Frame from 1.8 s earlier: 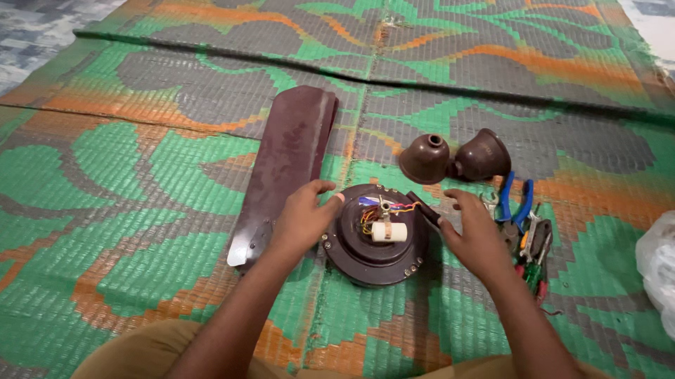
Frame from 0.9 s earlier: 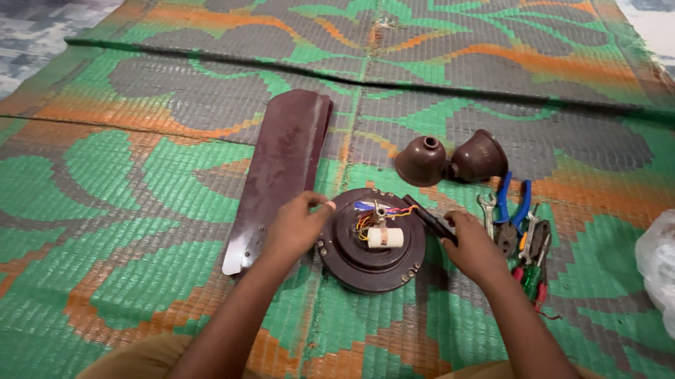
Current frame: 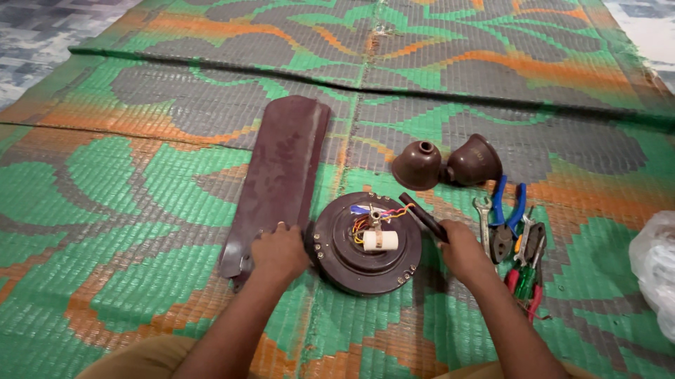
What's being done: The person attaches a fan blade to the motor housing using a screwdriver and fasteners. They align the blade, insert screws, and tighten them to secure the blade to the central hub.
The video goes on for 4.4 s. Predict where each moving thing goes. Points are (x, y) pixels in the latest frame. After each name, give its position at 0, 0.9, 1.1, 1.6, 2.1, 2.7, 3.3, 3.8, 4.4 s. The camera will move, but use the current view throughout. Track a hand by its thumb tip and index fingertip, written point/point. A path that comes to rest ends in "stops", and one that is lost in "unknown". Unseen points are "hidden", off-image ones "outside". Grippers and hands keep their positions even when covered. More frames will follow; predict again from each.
dark metal fan downrod with wires: (438, 230) (453, 244) (469, 233) (487, 215) (508, 188) (530, 163) (501, 154) (474, 143) (485, 133)
left hand: (304, 254)/(293, 234) (320, 207)/(315, 205) (319, 201)/(316, 200) (325, 202)/(317, 201) (342, 204)/(339, 197) (367, 217)/(363, 192) (375, 208)/(367, 173) (365, 200)/(376, 182) (385, 197)/(392, 177)
right hand: (440, 245)/(439, 230) (457, 261)/(458, 238) (468, 244)/(472, 231) (483, 223)/(493, 210) (512, 200)/(517, 184) (512, 172)/(503, 150) (486, 170)/(470, 147) (450, 174)/(451, 149) (404, 175)/(410, 169)

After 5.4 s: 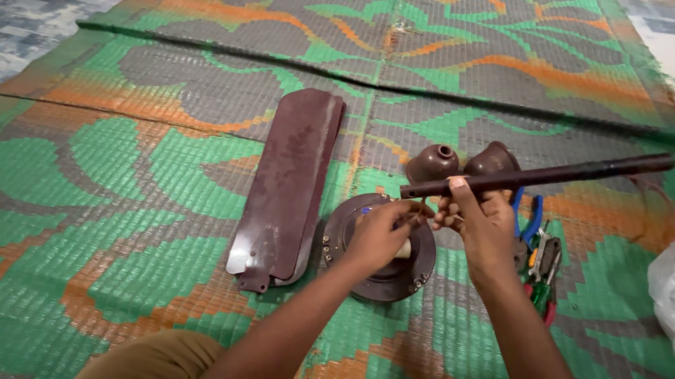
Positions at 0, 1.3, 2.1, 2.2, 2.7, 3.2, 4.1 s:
dark metal fan downrod with wires: (527, 178) (488, 228) (483, 233) stops
maroon fan blade: (286, 181) (286, 181) (286, 180) (285, 181) (287, 166) (230, 139) (230, 186)
left hand: (419, 220)/(425, 211) (305, 207)/(295, 200) (285, 224)/(231, 211) (284, 223)/(231, 208) (272, 189)/(246, 181) (238, 179)/(223, 181) (252, 211)/(239, 213)
right hand: (459, 181)/(450, 190) (446, 215)/(438, 209) (438, 221)/(432, 220) (438, 221)/(433, 220) (439, 223)/(434, 221) (430, 233)/(435, 228) (421, 242)/(418, 252)

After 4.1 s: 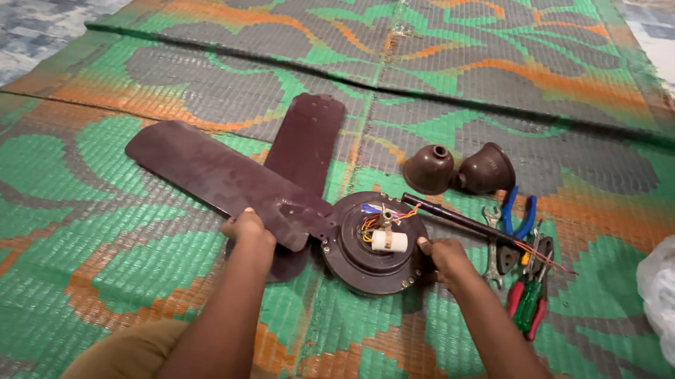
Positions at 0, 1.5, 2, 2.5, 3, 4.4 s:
maroon fan blade: (230, 182) (234, 189) (224, 196) (203, 175) (199, 191) (208, 192)
green-handled screwdriver: (536, 282) (536, 282) (536, 282) (536, 282) (536, 282) (514, 292)
left hand: (252, 208)/(239, 210) (291, 217)/(272, 219) (293, 220)/(267, 224) (287, 214)/(247, 220) (273, 214)/(240, 222) (294, 220)/(261, 222)
right hand: (419, 238)/(417, 248) (431, 242)/(430, 253) (430, 245)/(431, 252) (431, 246)/(425, 252) (462, 238)/(463, 245) (512, 278)/(525, 291)

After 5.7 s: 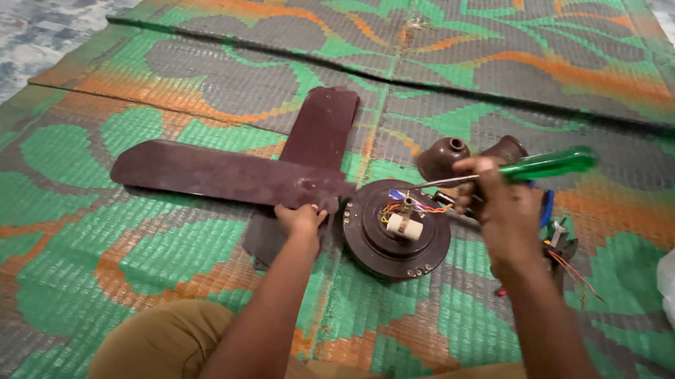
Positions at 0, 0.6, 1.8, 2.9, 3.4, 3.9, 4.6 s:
round brown fan motor housing: (395, 230) (394, 229) (395, 245) (380, 234) stops
green-handled screwdriver: (506, 174) (446, 186) (451, 184) (388, 188) (378, 190) stops
left hand: (312, 210)/(294, 205) (355, 218)/(341, 211) (357, 253)/(356, 235) (339, 225)/(343, 221) stops
right hand: (486, 162)/(462, 168) (430, 188)/(432, 173) (436, 180)/(431, 173) (378, 200)/(390, 184) (370, 202)/(383, 187) (366, 207)/(380, 191) (360, 203)/(382, 186)

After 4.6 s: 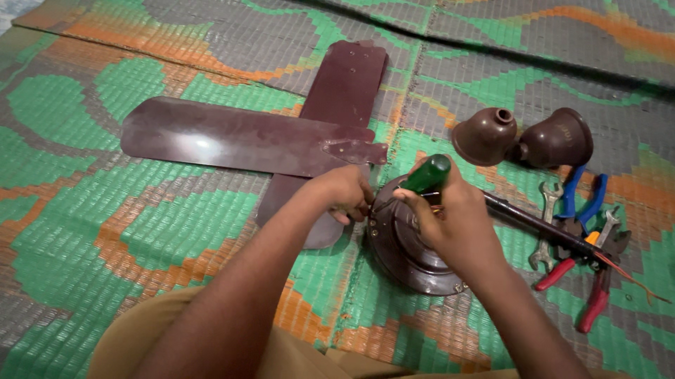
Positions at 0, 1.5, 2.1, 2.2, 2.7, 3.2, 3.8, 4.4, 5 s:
left hand: (361, 209)/(370, 205) (363, 197)/(377, 199) (363, 199)/(380, 200) (358, 194)/(377, 197) (356, 197)/(377, 200) (355, 195)/(377, 199) (356, 194)/(378, 198) (355, 192)/(376, 197) (354, 200)/(374, 197)
right hand: (396, 193)/(421, 174) (399, 194)/(401, 178) (421, 179)/(434, 146) (419, 179)/(432, 151) (428, 166)/(440, 130) (419, 167)/(420, 122) (427, 165)/(430, 119) (423, 168)/(424, 129) (407, 173)/(416, 131)

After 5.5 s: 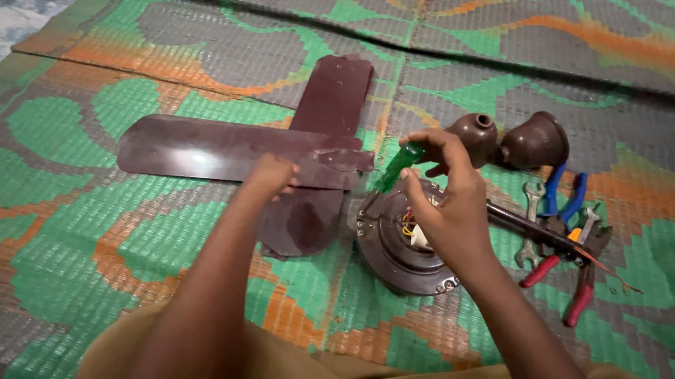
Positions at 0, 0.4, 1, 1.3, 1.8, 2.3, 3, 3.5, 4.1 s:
green-handled screwdriver: (390, 178) (385, 181) (379, 180) (381, 181) (378, 181) (369, 181) (375, 181) (380, 181) (371, 183)
left hand: (293, 165)/(299, 169) (290, 165)/(280, 165) (318, 178)/(315, 172) (319, 178)/(318, 172) (316, 179)/(319, 174) (320, 175)/(317, 172) (319, 175)/(313, 174) (320, 180)/(315, 177) (319, 185)/(325, 182)
right hand: (405, 171)/(414, 135) (379, 182)/(403, 151) (371, 184)/(372, 155) (387, 178)/(387, 139) (369, 188)/(381, 152) (377, 190)/(382, 152) (369, 193)/(374, 159) (372, 190)/(371, 153) (378, 186)/(371, 151)

